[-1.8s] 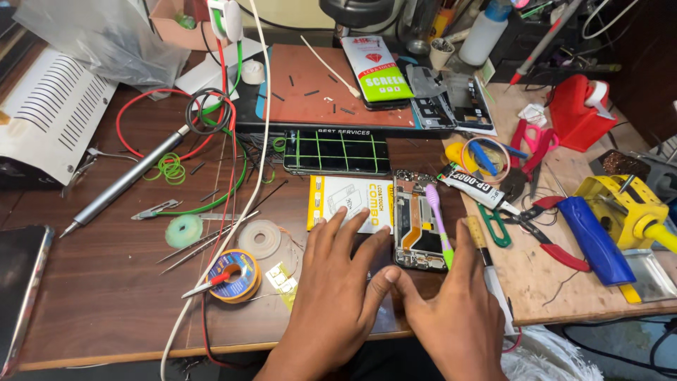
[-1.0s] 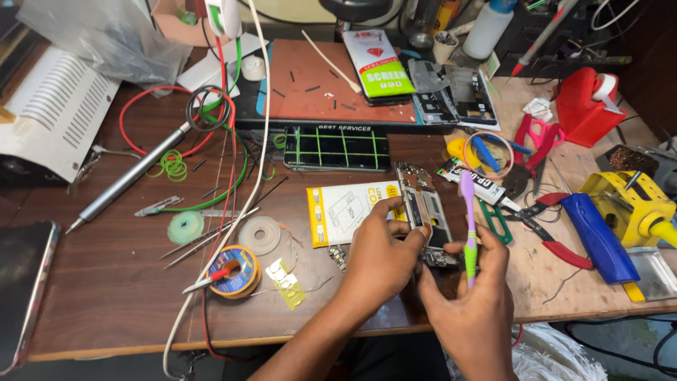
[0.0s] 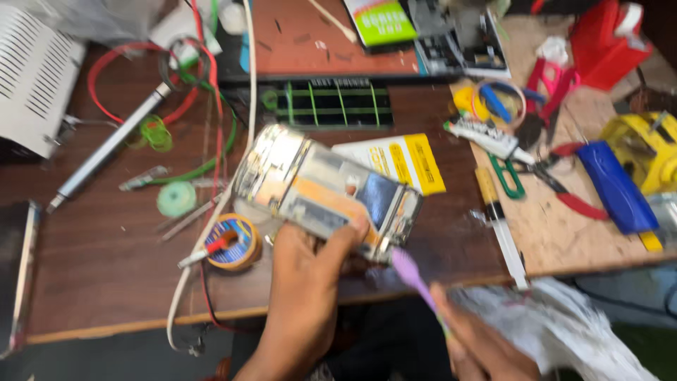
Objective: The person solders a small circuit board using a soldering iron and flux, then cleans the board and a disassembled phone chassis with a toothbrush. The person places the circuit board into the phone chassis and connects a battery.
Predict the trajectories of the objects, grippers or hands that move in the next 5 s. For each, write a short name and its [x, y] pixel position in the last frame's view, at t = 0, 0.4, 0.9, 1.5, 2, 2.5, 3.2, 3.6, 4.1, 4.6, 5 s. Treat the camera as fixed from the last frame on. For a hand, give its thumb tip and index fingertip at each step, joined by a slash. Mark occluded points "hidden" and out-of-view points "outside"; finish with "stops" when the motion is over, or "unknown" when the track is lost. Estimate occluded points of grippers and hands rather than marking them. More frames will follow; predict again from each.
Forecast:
disassembled phone chassis: [326, 193] [326, 210] [313, 208] [327, 222] [338, 225] [313, 233] [299, 230] [291, 228] [326, 221] [388, 247] [387, 281]
purple and green toothbrush: [425, 294] [441, 256] [429, 248] [428, 277] [457, 274] [411, 293] [405, 276] [397, 274] [526, 249] [525, 242] [488, 251]
left hand: [369, 228]/[374, 216] [363, 235]/[357, 211] [353, 225]/[343, 205] [369, 249]/[363, 232] [379, 266]/[370, 236] [369, 266]/[365, 251] [368, 251]/[357, 241] [359, 247]/[352, 234] [369, 252]/[370, 229] [384, 293]/[398, 252] [407, 343]/[392, 245]
right hand: [456, 315]/[445, 280] [451, 296]/[446, 250] [429, 300]/[441, 253] [402, 314]/[422, 269] [460, 329]/[443, 275] [437, 338]/[428, 300] [418, 323]/[417, 282] [416, 322]/[417, 283] [504, 295]/[511, 229] [523, 286]/[514, 230] [449, 319]/[453, 274]

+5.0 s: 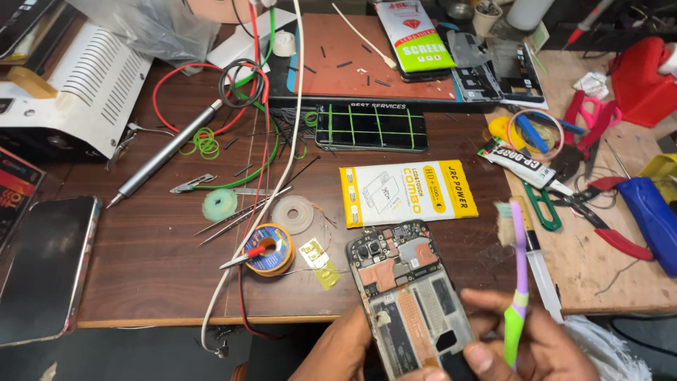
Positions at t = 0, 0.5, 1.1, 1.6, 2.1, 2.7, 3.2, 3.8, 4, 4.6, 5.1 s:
disassembled phone chassis: [413, 305] [385, 318] [389, 325] [398, 325] [382, 327] [377, 323] [194, 323] [272, 299] [300, 286] [348, 277] [355, 278]
purple and green toothbrush: [519, 284] [517, 302] [459, 311] [460, 308] [490, 234] [477, 227] [465, 245] stops
small circuit board: hidden [369, 237] [369, 237] [369, 237] [369, 237] [369, 237] [369, 237] [370, 238] [395, 228] [355, 357] [361, 359]
left hand: [438, 369]/[423, 268] [374, 326]/[406, 280] [381, 338]/[408, 289] [394, 340]/[427, 288] [364, 349]/[401, 295] [360, 319]/[394, 298] [144, 306]/[192, 263] [160, 258]/[273, 221] [196, 233]/[302, 212] [274, 220]/[357, 213] [287, 219]/[365, 210]
right hand: [474, 352]/[480, 304] [534, 355]/[516, 308] [513, 320]/[500, 291] [495, 313]/[481, 284] [506, 260]/[511, 237] [499, 242]/[509, 231] [441, 250]/[444, 230] [383, 242]/[392, 230] [408, 244]/[416, 226] outside/[367, 359] [401, 379]/[370, 368]

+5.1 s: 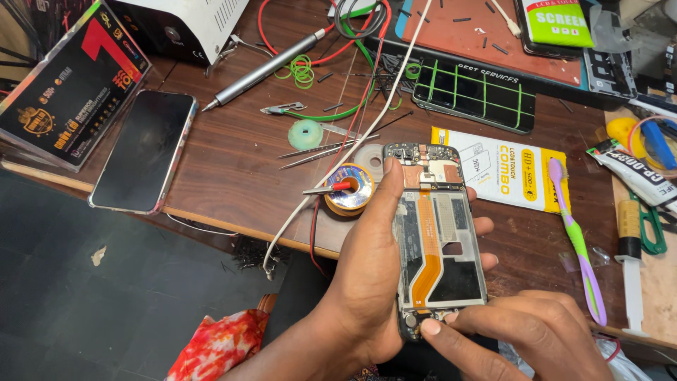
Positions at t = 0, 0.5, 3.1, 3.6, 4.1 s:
disassembled phone chassis: [434, 241] [437, 246] hidden [203, 175] [223, 176]
left hand: [382, 163]/[460, 177] [384, 165]/[467, 191] unknown
right hand: [448, 351]/[426, 330] [434, 348]/[442, 320] outside outside outside

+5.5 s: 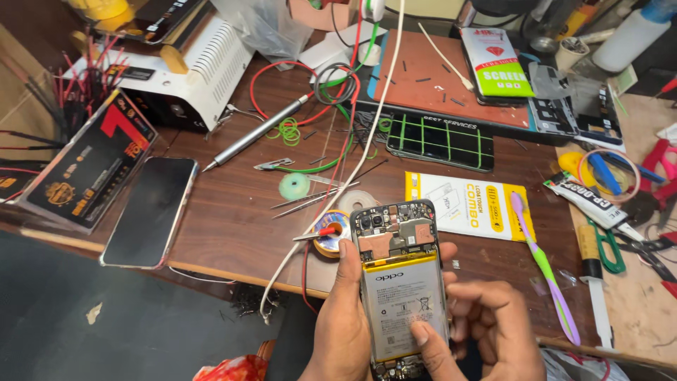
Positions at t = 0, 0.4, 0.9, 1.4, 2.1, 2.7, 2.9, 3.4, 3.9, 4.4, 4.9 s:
disassembled phone chassis: [402, 291] [424, 301] [437, 310] [439, 305] [447, 314] [453, 319] [454, 320] [454, 321] [421, 316] [414, 315] [407, 316]
Oppo phone battery: [405, 307] [423, 331] [433, 338] [434, 334] [442, 343] [448, 348] [448, 349] [446, 349] [427, 343] [419, 342] [412, 343]
left hand: [339, 244]/[422, 231] [447, 304]/[443, 256] [462, 318]/[453, 264] [463, 312]/[450, 257] [472, 324]/[457, 260] [477, 329]/[462, 268] [477, 330]/[462, 274] [475, 332]/[458, 278] [439, 310]/[427, 265] [432, 305]/[420, 267] [431, 306]/[414, 264]
right hand: [421, 329]/[453, 290] [498, 295]/[488, 250] [481, 294]/[483, 254] [479, 289]/[481, 247] [489, 295]/[492, 247] [499, 305]/[503, 248] [496, 307]/[502, 251] [491, 309]/[495, 259] [463, 346]/[466, 314] [449, 348]/[451, 317] [444, 345]/[448, 313]

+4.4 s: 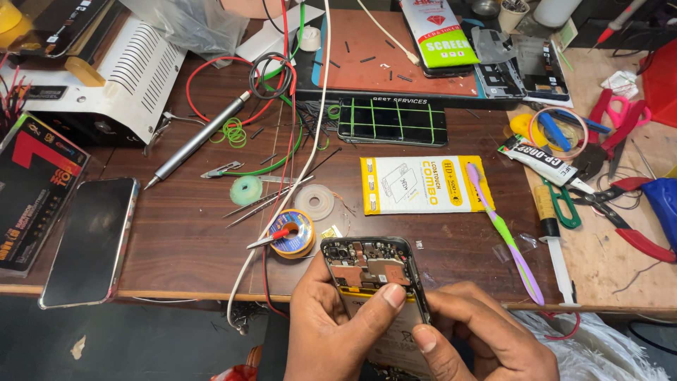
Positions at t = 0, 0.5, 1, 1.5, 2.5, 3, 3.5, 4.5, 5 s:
disassembled phone chassis: [381, 302] [375, 304] [379, 285] [397, 256] [189, 335] outside [213, 319] [179, 317] [117, 338]
small circuit board: hidden hidden hidden [427, 325] hidden [179, 346] [258, 315] [253, 295] [192, 304]
Oppo phone battery: [388, 328] [382, 330] [386, 308] [400, 266] [212, 341] outside [209, 313] [184, 314] [122, 337]
white charging cable: [310, 159] [310, 159] [310, 159] [310, 159] [310, 159] [310, 159] [295, 155] [273, 149] [274, 143]
left hand: [394, 290]/[381, 253] [393, 292]/[375, 251] [390, 263]/[380, 234] [404, 323]/[409, 280] [275, 331]/[265, 300] [176, 364]/[157, 340] [239, 337]/[260, 312] [243, 315]/[239, 281] [183, 326]/[170, 302]
right hand: [420, 328]/[420, 298] [415, 326]/[416, 294] [413, 301]/[421, 259] [427, 254]/[413, 228] [386, 320]/[370, 301] [267, 348]/[276, 304] [352, 339]/[339, 314] [296, 305]/[292, 291] [288, 337]/[288, 317]

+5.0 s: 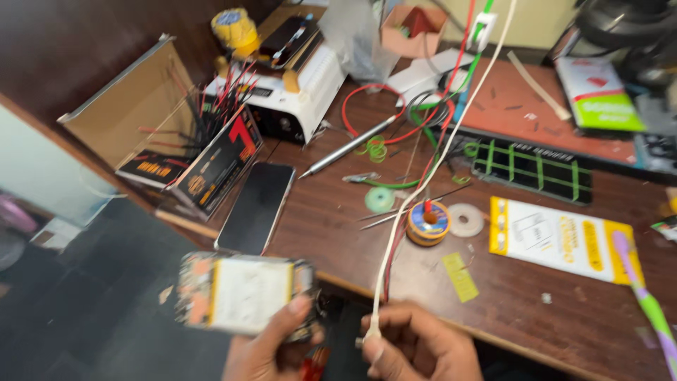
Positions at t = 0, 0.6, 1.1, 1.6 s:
disassembled phone chassis: [249, 295] [328, 262] [370, 250] [369, 254]
small circuit board: [306, 288] [398, 272] [451, 265] [458, 271]
Oppo phone battery: [252, 295] [335, 265] [376, 254] [381, 260]
white charging cable: [432, 169] [493, 155] [499, 129] [502, 139]
left hand: [300, 303]/[286, 280] [390, 293]/[380, 264] [447, 282]/[428, 233] [455, 289]/[435, 246]
right hand: [378, 348]/[379, 330] [572, 364]/[548, 308] [491, 293]/[488, 273] [495, 297]/[502, 278]

